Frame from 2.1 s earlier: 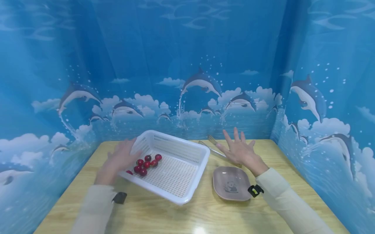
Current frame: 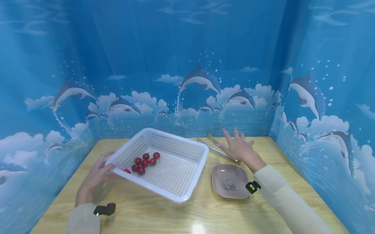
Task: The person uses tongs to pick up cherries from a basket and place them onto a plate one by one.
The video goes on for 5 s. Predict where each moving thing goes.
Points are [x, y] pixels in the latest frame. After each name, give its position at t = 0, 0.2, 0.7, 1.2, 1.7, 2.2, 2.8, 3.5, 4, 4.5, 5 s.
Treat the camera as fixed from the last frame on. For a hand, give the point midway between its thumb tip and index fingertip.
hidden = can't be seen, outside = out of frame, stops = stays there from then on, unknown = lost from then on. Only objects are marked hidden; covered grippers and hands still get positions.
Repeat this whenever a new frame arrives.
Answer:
metal tongs: [217, 148] [217, 148] [217, 148] [217, 148] [217, 148] [217, 148] [217, 146] [216, 145] [217, 139] [217, 133] [212, 127]

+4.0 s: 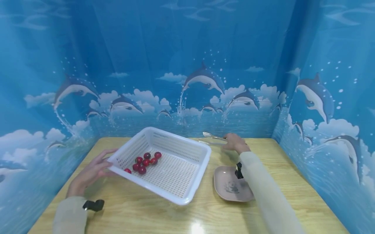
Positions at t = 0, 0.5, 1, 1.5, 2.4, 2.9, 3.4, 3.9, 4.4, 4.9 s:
metal tongs: [220, 140] [220, 134] [216, 128] [207, 131] [191, 135] [182, 137] [174, 138] [171, 140] [168, 141] [169, 144]
right hand: [222, 142] [222, 136] [220, 130] [209, 133] [192, 136] [185, 137] [177, 139] [173, 139] [171, 142] [172, 144]

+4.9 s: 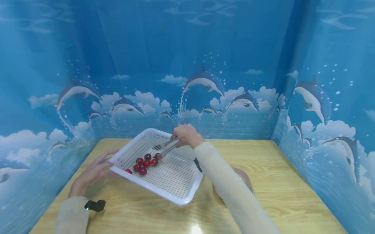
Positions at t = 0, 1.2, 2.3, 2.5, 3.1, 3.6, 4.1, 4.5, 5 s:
metal tongs: [170, 145] [176, 138] [194, 138] [199, 137] [212, 141] [215, 142] [226, 145] [237, 152] [246, 159]
red cherry: [158, 156] [159, 145] [173, 143] [177, 142] [189, 144] [190, 145] [200, 148] [211, 154] [220, 162]
right hand: [172, 145] [177, 138] [196, 138] [202, 138] [214, 142] [217, 144] [227, 147] [239, 154] [247, 162]

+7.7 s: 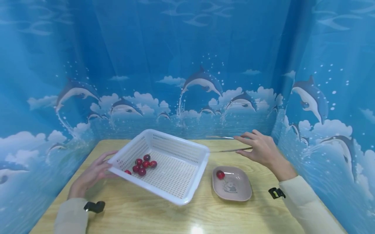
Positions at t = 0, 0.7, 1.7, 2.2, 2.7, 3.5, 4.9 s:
metal tongs: [233, 144] [212, 138] [182, 137] [173, 143] [166, 150] [162, 154] [173, 143]
red cherry: [153, 164] [153, 164] [153, 164] [153, 164] [153, 164] [153, 164] [156, 151]
right hand: [234, 146] [213, 139] [185, 137] [174, 142] [170, 147] [166, 151] [177, 143]

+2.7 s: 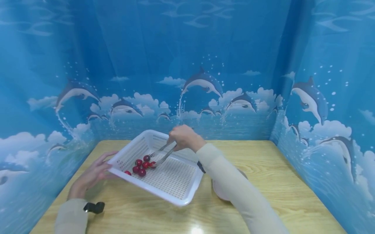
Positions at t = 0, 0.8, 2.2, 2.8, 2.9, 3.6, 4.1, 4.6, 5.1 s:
metal tongs: [166, 150] [162, 155] [173, 144] [176, 149] [177, 149] [186, 149] [198, 149] [210, 150] [222, 151]
red cherry: [153, 164] [153, 164] [156, 152] [158, 157] [158, 157] [166, 156] [176, 156] [186, 155] [198, 155]
right hand: [170, 148] [166, 152] [177, 144] [181, 148] [182, 148] [191, 149] [202, 150] [213, 150] [226, 152]

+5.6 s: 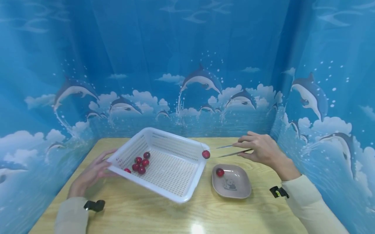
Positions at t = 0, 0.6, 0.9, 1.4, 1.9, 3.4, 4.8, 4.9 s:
metal tongs: [231, 150] [241, 156] [244, 159] [247, 165] [250, 168] [247, 162] [212, 140] [209, 139]
red cherry: [206, 154] [216, 159] [219, 162] [223, 168] [227, 171] [227, 176] stops
right hand: [235, 151] [243, 158] [248, 161] [251, 166] [254, 169] [251, 163] [213, 141] [210, 140]

